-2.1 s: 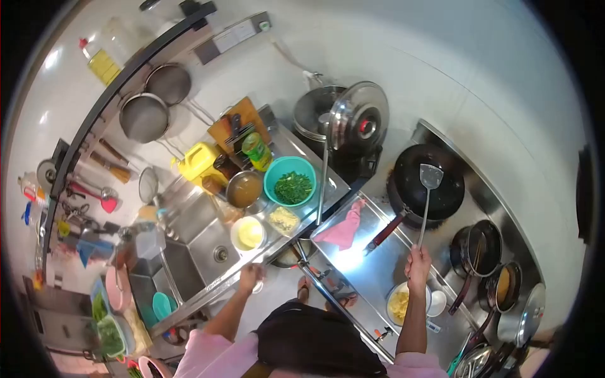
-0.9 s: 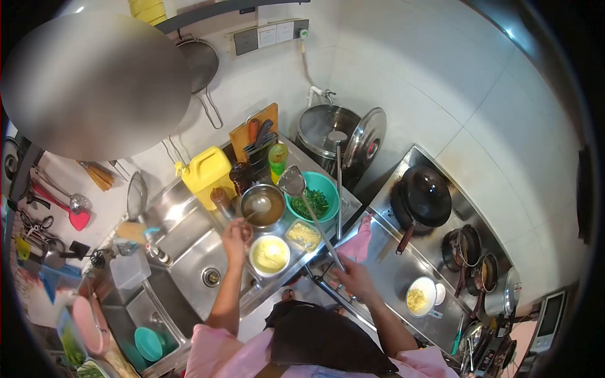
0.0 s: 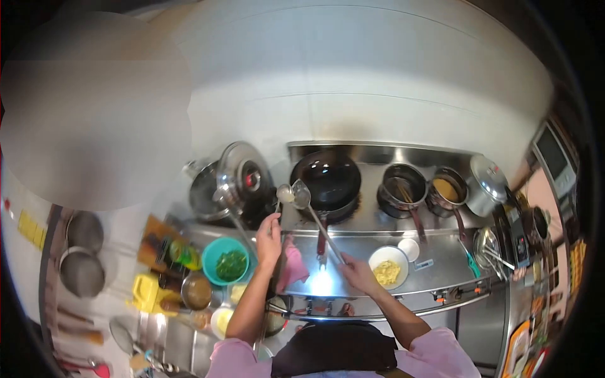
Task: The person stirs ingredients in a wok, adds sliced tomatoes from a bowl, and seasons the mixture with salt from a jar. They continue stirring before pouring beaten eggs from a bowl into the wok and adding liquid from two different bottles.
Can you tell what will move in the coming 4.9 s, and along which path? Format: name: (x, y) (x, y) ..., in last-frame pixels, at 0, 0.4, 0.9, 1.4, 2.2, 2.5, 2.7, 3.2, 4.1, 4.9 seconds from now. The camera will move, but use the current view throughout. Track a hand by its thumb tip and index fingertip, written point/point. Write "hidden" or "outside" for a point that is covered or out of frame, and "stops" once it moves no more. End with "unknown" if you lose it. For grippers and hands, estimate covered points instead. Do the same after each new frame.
long metal spatula: (313, 215) (360, 187) (356, 194) (303, 213) (294, 210) (321, 210) (321, 196) (339, 199) hidden hidden
small metal ladle: (282, 199) (327, 170) (329, 171) (275, 206) (194, 305) (200, 312) (200, 312) hidden hidden hidden
left hand: (275, 220)/(279, 216) (325, 200)/(330, 191) (315, 186)/(317, 183) (258, 235)/(260, 230) (198, 318)/(196, 318) (214, 329)/(217, 326) (221, 336)/(223, 333) (254, 347)/(254, 344) outside unknown
right hand: (341, 266)/(339, 255) (374, 241)/(375, 226) (366, 236)/(361, 230) (339, 252)/(330, 246) (326, 241)/(324, 235) (351, 229)/(349, 223) (342, 214)/(342, 210) (365, 210)/(361, 205) (245, 327)/(245, 318) outside

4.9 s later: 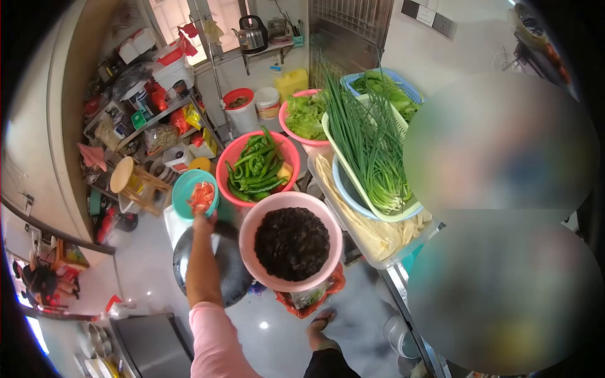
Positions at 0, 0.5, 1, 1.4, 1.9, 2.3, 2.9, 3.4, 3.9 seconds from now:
teal plastic bowl: (196, 195) (324, 279) hidden hidden hidden hidden hidden hidden outside
sliced tomatoes: (201, 197) (310, 256) outside outside hidden hidden hidden hidden hidden
left hand: (200, 205)/(203, 205) (289, 288)/(290, 286) outside outside unknown
right hand: outside/(432, 377) (424, 376)/(427, 367) outside unknown

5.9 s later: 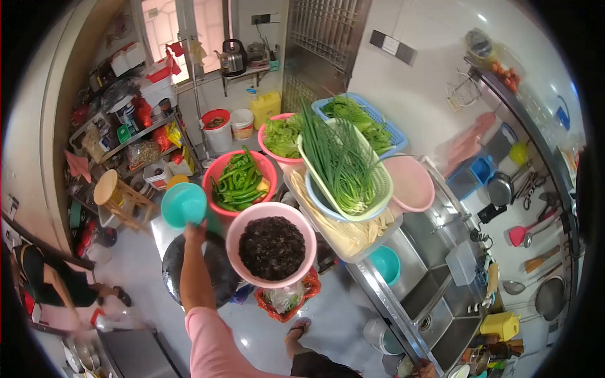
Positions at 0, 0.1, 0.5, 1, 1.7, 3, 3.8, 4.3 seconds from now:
left hand: (194, 216)/(194, 214) (202, 222)/(198, 219) (328, 304)/(321, 302) outside outside outside outside outside
right hand: (419, 361)/(419, 358) (415, 369)/(412, 367) outside outside unknown

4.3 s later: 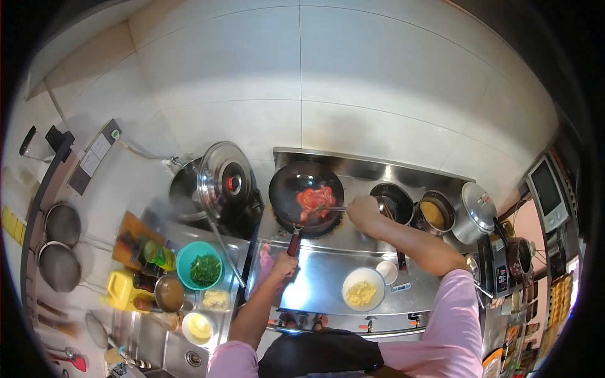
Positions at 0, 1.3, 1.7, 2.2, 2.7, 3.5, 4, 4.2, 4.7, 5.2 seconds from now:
long metal spatula: (331, 209) (327, 221) (324, 218) (316, 206) (305, 201) (325, 213) (330, 208) (324, 208) (316, 195) (328, 216)
sliced tomatoes: (316, 201) (307, 204) (302, 204) (301, 202) (297, 192) (297, 200) (297, 196) (302, 199) (298, 202) (305, 206)
right hand: (356, 213)/(358, 212) (356, 233)/(354, 233) (353, 225)/(353, 225) (340, 197)/(347, 197) (336, 198)/(341, 201) (351, 201)/(354, 203) (359, 199)/(360, 197) (356, 213)/(355, 210) (355, 215)/(354, 211) (357, 227)/(358, 226)

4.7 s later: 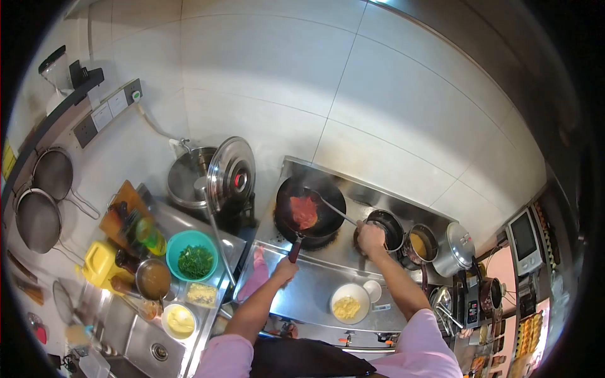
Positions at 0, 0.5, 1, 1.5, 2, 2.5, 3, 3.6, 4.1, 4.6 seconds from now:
long metal spatula: (333, 207) (339, 229) (335, 230) (335, 224) (334, 226) (332, 226) (327, 232) (332, 234) (345, 218) (344, 220)
right hand: (361, 232)/(360, 229) (360, 243)/(360, 243) (356, 250)/(356, 248) (351, 246)/(350, 246) (349, 248)/(348, 246) (349, 246)/(349, 245) (348, 251)/(347, 250) (355, 253)/(355, 252) (360, 207)/(360, 206) (365, 214)/(370, 216)

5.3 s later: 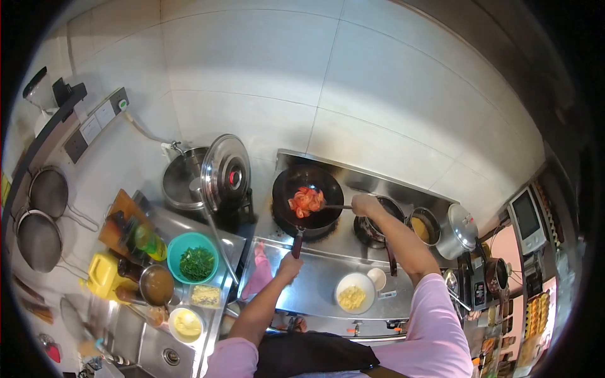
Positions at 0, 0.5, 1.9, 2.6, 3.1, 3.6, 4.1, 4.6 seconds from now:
long metal spatula: (333, 206) (328, 207) (321, 220) (332, 208) (326, 225) (330, 215) (340, 226) (340, 226)
clear salt jar with black lid: (43, 92) (43, 92) (43, 92) (43, 92) (41, 88) (40, 86) (272, 310) (288, 322)
left hand: (302, 260)/(298, 261) (302, 261)/(297, 260) (275, 321)/(272, 320) (155, 239)/(162, 246) unknown
right hand: (359, 208)/(358, 207) (352, 221)/(350, 221) (344, 240)/(343, 238) (356, 245)/(354, 236) (347, 255)/(344, 247) (343, 247)/(343, 238) (278, 309)/(282, 292) (297, 329)/(295, 305)

